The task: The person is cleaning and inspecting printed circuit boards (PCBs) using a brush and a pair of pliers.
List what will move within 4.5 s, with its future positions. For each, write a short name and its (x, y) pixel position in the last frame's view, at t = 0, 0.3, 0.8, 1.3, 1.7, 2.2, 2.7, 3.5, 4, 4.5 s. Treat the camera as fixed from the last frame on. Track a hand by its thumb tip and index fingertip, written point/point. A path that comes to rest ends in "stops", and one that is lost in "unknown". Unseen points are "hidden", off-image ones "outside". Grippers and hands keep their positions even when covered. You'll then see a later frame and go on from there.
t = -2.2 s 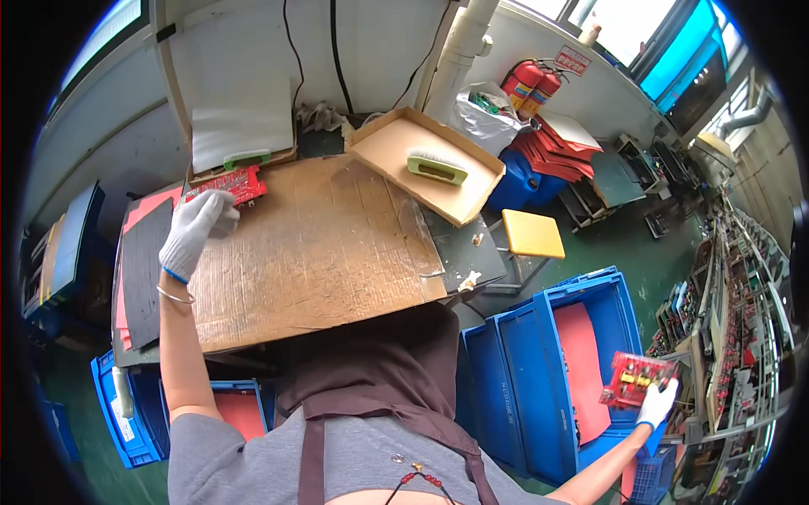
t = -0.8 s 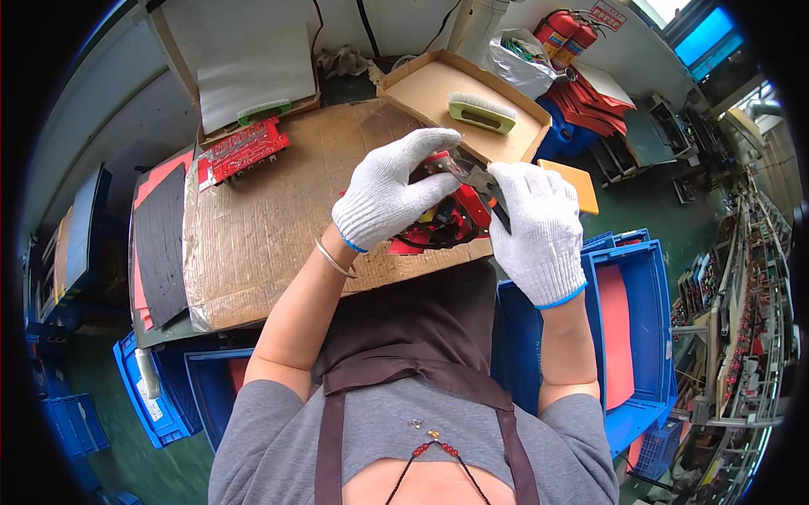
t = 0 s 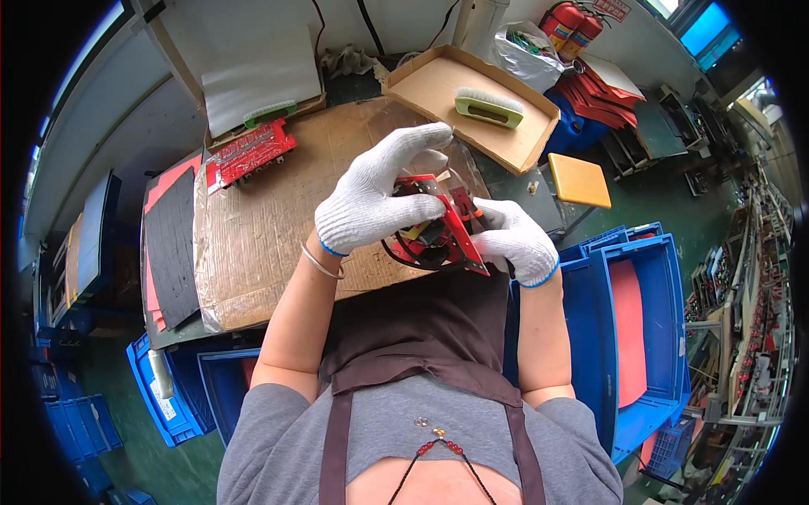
red circuit board with black wires: (440, 225) (416, 222) (418, 226) (415, 224) (412, 220) (413, 220) (430, 206) (415, 238) (385, 226) (382, 230)
black-handled cutting pliers: (474, 212) (523, 235) (539, 257) (549, 252) (531, 259) (537, 252) (536, 245) (520, 227) (529, 257) (533, 256)
left hand: (437, 207)/(438, 133) (408, 201)/(400, 127) (409, 199)/(401, 130) (399, 198)/(398, 131) (396, 194)/(392, 130) (393, 193)/(392, 132) (410, 175)/(413, 127) (410, 216)/(416, 183) (363, 193)/(375, 169) (348, 195)/(371, 165)
right hand: (464, 242)/(443, 215) (509, 256)/(501, 236) (541, 274)/(548, 250) (549, 264)/(554, 244) (527, 275)/(536, 256) (539, 267)/(542, 252) (531, 259)/(536, 224) (515, 243)/(511, 227) (534, 274)/(537, 256) (538, 268)/(539, 249)

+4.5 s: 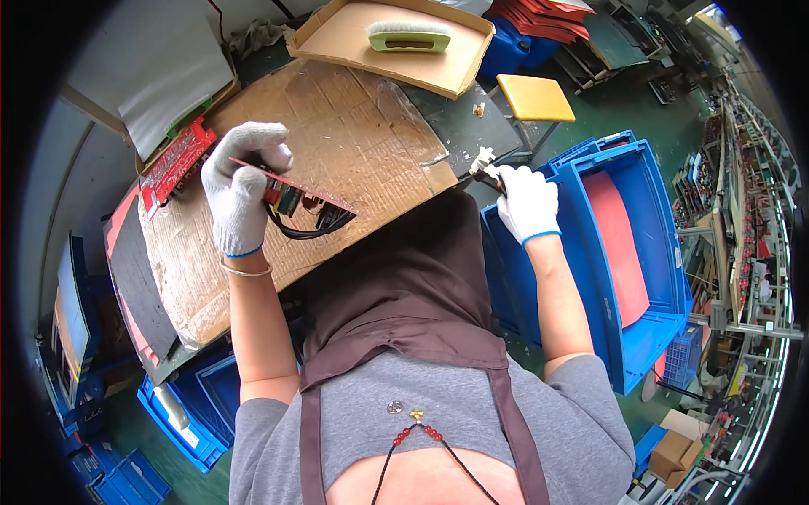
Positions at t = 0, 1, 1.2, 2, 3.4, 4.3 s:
red circuit board with black wires: (301, 198) (265, 216) (282, 208) (308, 205) stops
black-handled cutting pliers: (497, 182) (423, 248) (370, 221) (337, 191) (511, 184) (359, 169)
left hand: (244, 175)/(277, 132) (189, 224)/(220, 201) (191, 229)/(224, 192) (227, 221)/(254, 191) (219, 225)/(244, 195) (227, 221)/(254, 193)
right hand: (505, 194)/(502, 173) (421, 284)/(401, 250) (384, 245)/(363, 197) (357, 205)/(331, 175) (513, 202)/(518, 177) (380, 184)/(358, 150)

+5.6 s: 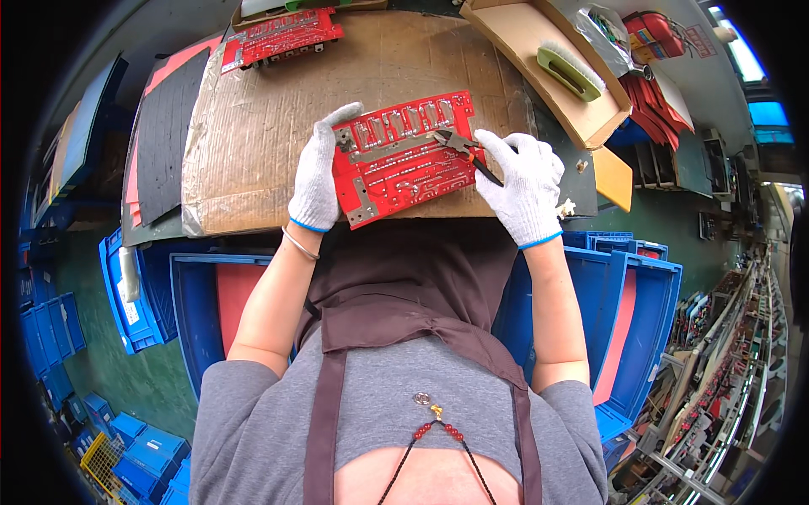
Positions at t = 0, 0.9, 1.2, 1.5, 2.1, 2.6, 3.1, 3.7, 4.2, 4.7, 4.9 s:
black-handled cutting pliers: (470, 151) (474, 151) (476, 155) (499, 168) (479, 163) (578, 244) (567, 237) (573, 235) (493, 199) (481, 187) (527, 185)
left hand: (314, 122)/(355, 113) (315, 123)/(355, 113) (315, 123)/(354, 113) (313, 123)/(353, 113) (314, 122)/(354, 112) (304, 123)/(338, 110) (305, 123)/(339, 110) (314, 120)/(351, 110) stops
right hand: (481, 173)/(479, 136) (485, 172)/(479, 138) (483, 172)/(480, 141) (496, 186)/(504, 153) (483, 184)/(484, 152) (569, 256)/(584, 239) (557, 257)/(578, 234) (565, 252)/(580, 233) (499, 221)/(506, 183) (489, 208)/(492, 176) (515, 203)/(530, 178)

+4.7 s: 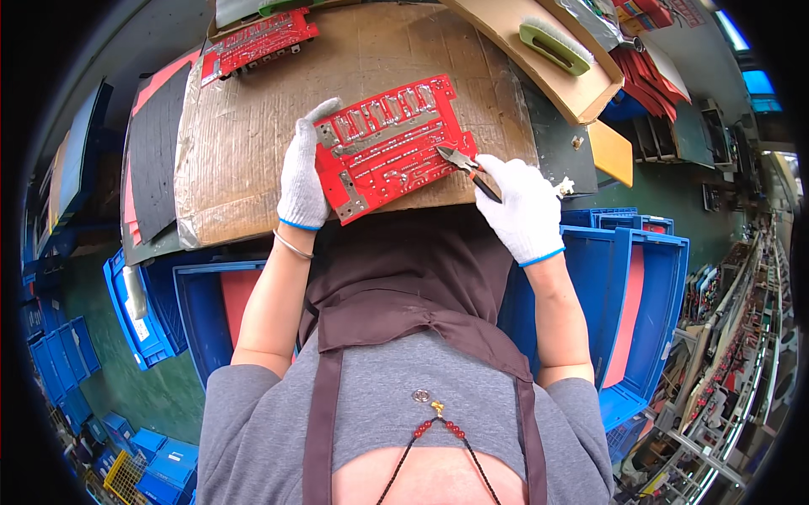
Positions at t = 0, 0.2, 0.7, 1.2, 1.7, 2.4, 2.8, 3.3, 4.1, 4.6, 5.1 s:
black-handled cutting pliers: (473, 170) (521, 165) (495, 189) (495, 186) (502, 185) (527, 169) (479, 224) (516, 208) (492, 185) (491, 207) (460, 169)
right hand: (484, 192)/(483, 159) (510, 184)/(524, 157) (496, 212)/(507, 180) (500, 209)/(508, 181) (500, 206)/(514, 173) (512, 189)/(526, 170) (481, 227)/(460, 228) (512, 231)/(488, 208) (500, 214)/(505, 172) (499, 234)/(493, 193) (456, 200)/(470, 159)

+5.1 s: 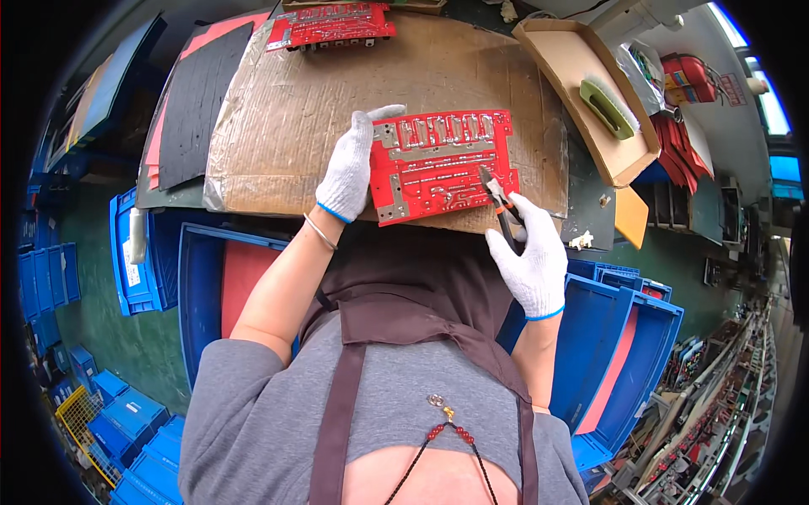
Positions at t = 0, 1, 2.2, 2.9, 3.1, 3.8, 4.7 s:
black-handled cutting pliers: (502, 205) (448, 171) (499, 184) (547, 195) (539, 184) (518, 191) (550, 178)
right hand: (491, 233)/(513, 198) (456, 198)/(463, 155) (498, 211)/(514, 170) (535, 210)/(553, 192) (524, 203)/(551, 179) (511, 219)/(530, 185) (534, 196)/(551, 176)

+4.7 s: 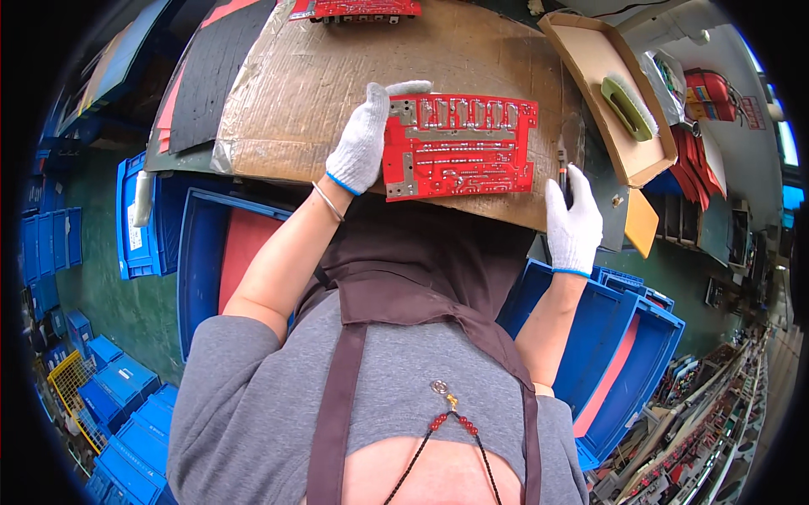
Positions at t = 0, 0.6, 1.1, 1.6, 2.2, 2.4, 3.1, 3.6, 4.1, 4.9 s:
black-handled cutting pliers: (564, 170) (550, 166) (414, 176) (414, 167) (426, 165) (414, 204) (500, 224) (484, 227) (481, 221) (485, 207)
left hand: (368, 83)/(424, 92) (342, 68)/(426, 82) (375, 71)/(434, 83) (376, 71)/(434, 83) (374, 69)/(433, 81) (372, 71)/(432, 81) (365, 70)/(424, 81) (363, 71)/(421, 82) (371, 74)/(421, 83) (371, 76)/(421, 84)
right hand: (546, 186)/(565, 168) (527, 192)/(549, 156) (440, 186)/(414, 157) (443, 184)/(414, 153) (459, 185)/(433, 158) (452, 214)/(425, 190) (493, 248)/(507, 213) (479, 253)/(494, 216) (480, 247)/(486, 209) (480, 235)/(487, 197)

